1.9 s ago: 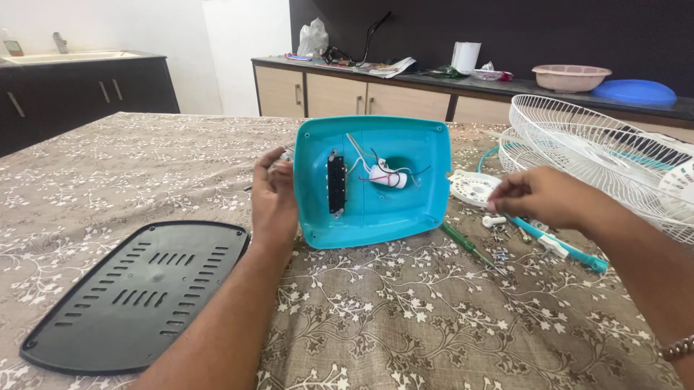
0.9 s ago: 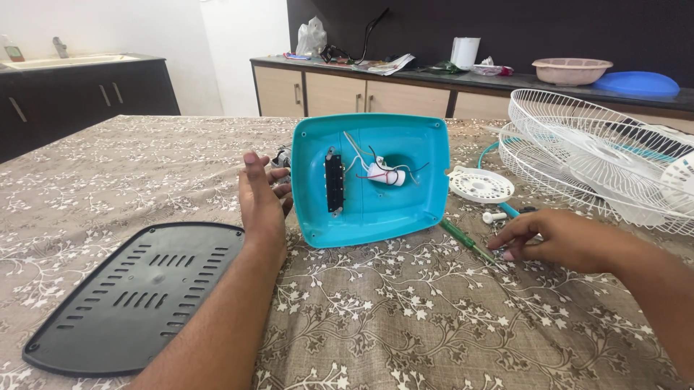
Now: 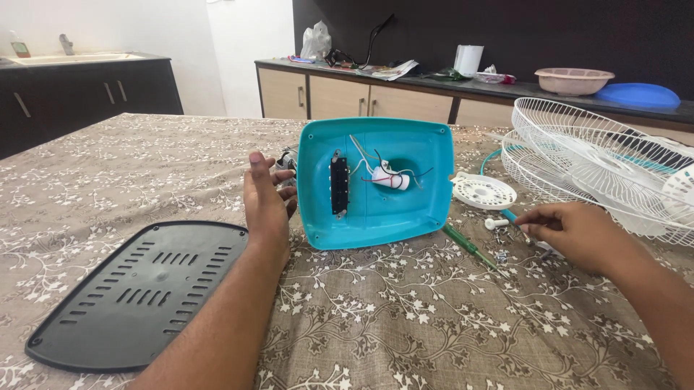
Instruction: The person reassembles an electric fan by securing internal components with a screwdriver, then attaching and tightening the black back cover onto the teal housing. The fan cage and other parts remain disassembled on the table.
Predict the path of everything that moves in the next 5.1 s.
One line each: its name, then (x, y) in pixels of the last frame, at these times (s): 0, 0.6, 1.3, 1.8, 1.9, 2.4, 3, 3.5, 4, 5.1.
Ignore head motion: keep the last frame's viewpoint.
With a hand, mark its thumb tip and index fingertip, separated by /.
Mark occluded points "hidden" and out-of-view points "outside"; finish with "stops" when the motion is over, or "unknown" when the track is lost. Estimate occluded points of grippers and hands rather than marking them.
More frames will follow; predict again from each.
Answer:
left hand: (252, 155)/(275, 162) (252, 156)/(275, 163) (252, 156)/(275, 163) (251, 156)/(276, 163) (251, 156)/(276, 163) (252, 155)/(275, 163) (256, 156)/(275, 163) (257, 156)/(274, 162) (265, 159)/(275, 164) (270, 159)/(274, 166)
right hand: (530, 233)/(523, 228) (503, 239)/(506, 229) (505, 237)/(505, 236) (511, 246)/(512, 244) (513, 246)/(511, 245) (514, 240)/(516, 236) (503, 246)/(504, 241) (524, 235)/(516, 232) (517, 241)/(516, 241) (492, 244)/(508, 248)

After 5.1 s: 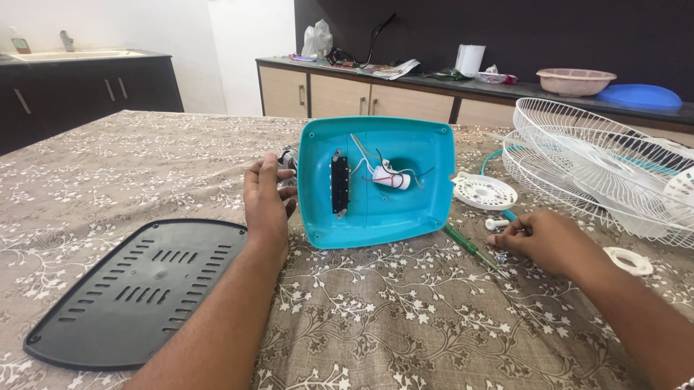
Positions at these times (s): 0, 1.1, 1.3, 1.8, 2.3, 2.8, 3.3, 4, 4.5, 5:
small metal screw: hidden hidden hidden hidden (355, 160) (331, 155) (330, 155) (334, 151) stops
left hand: (271, 157)/(275, 163) (275, 159)/(277, 164) (278, 160)/(279, 162) (304, 162)/(286, 153) (343, 172)/(325, 145) (339, 171)/(325, 148) (339, 172)/(326, 151) (337, 165)/(323, 146) (342, 161)/(330, 153) (343, 161)/(333, 151)
right hand: (491, 243)/(507, 248) (456, 224)/(459, 224) (416, 237)/(417, 239) (414, 217)/(405, 218) (365, 160)/(361, 156) (340, 154)/(337, 153) (336, 150)/(336, 150) (346, 154)/(362, 154) (408, 162)/(421, 168) (444, 244)/(462, 229)

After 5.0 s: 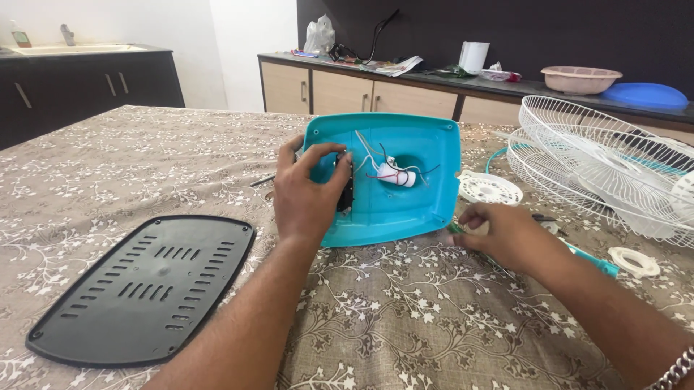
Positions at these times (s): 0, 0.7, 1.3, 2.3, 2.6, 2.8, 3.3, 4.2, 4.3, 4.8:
green screwdriver: (475, 245) (471, 161) (362, 161) (360, 162) (350, 159) (346, 161) (347, 158) (347, 154) hidden hidden
right hand: (449, 243)/(467, 228) (477, 151)/(468, 150) (357, 170)/(364, 148) (356, 170)/(363, 151) (351, 162)/(336, 130) (348, 171)/(330, 134) (351, 173)/(344, 150) (366, 167)/(343, 137) (347, 170)/(328, 148) (346, 179)/(333, 151)

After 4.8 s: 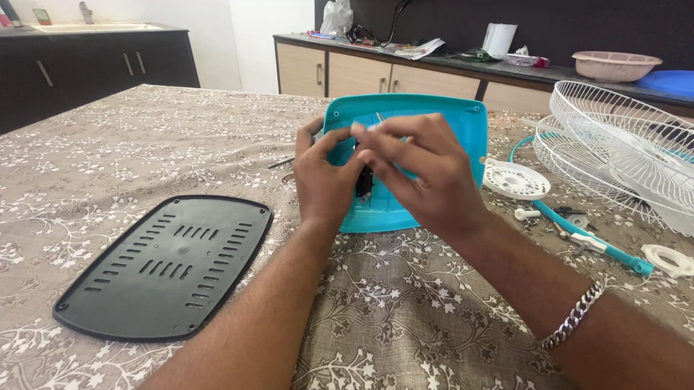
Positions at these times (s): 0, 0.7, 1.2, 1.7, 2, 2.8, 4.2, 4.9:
green screwdriver: hidden hidden (375, 138) (370, 134) (375, 137) (386, 145) (452, 226) (448, 197)
left hand: (369, 149)/(355, 130) (369, 143)/(357, 128) (368, 144)/(357, 127) (373, 148)/(358, 126) (371, 152)/(361, 126) (372, 150)/(359, 129) (369, 171)/(315, 130) (373, 183)/(353, 157)
right hand: (369, 159)/(358, 129) (379, 149)/(363, 119) (377, 153)/(371, 110) (378, 146)/(362, 113) (376, 162)/(353, 148) (374, 149)/(373, 127) (433, 246)/(429, 236) (423, 206)/(421, 201)

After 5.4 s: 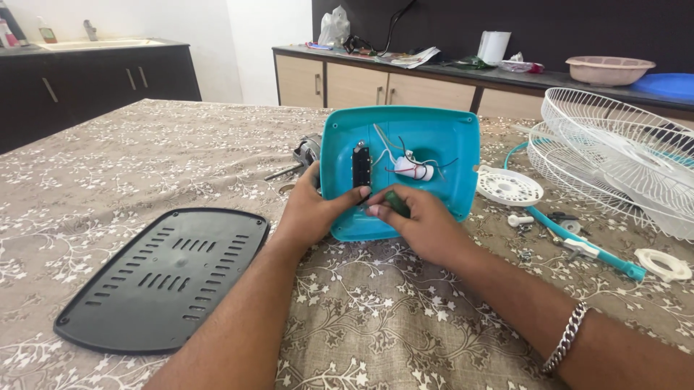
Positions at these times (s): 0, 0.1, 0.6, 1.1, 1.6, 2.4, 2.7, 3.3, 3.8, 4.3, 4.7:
green screwdriver: (395, 203) (393, 202) (386, 207) (387, 208) (385, 211) (387, 208) (388, 207) (388, 213) stops
right hand: (373, 210)/(370, 206) (373, 209)/(371, 208) (365, 213)/(367, 212) (369, 212)/(371, 210) (368, 215)/(368, 208) (366, 211)/(372, 203) (366, 212)/(372, 203) (367, 220)/(365, 208) (360, 223)/(367, 201) (362, 219)/(368, 203) (364, 220)/(377, 210)

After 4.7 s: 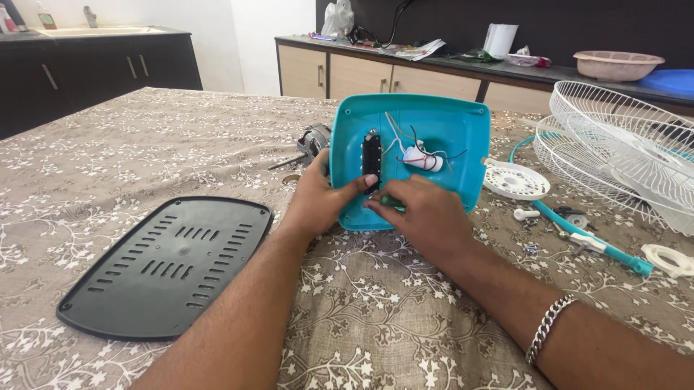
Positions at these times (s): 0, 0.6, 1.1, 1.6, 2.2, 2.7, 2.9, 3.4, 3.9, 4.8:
green screwdriver: (390, 202) (392, 207) (393, 202) (397, 201) (418, 181) (401, 215) (401, 213) (395, 217) (395, 215) hidden
left hand: (373, 180)/(355, 155) (371, 177)/(356, 157) (371, 176)/(355, 157) (366, 175)/(355, 158) (369, 195)/(357, 158) (368, 198)/(322, 142) (373, 218)/(372, 179) (369, 208)/(366, 185) (369, 208)/(366, 187) (362, 206)/(359, 192)
right hand: (372, 209)/(385, 200) (372, 212)/(372, 200) (370, 208)/(378, 198) (374, 206)/(386, 199) (406, 194)/(409, 178) (383, 224)/(399, 203) (383, 223)/(399, 204) (377, 225)/(393, 208) (376, 225)/(391, 205) (384, 218)/(365, 185)

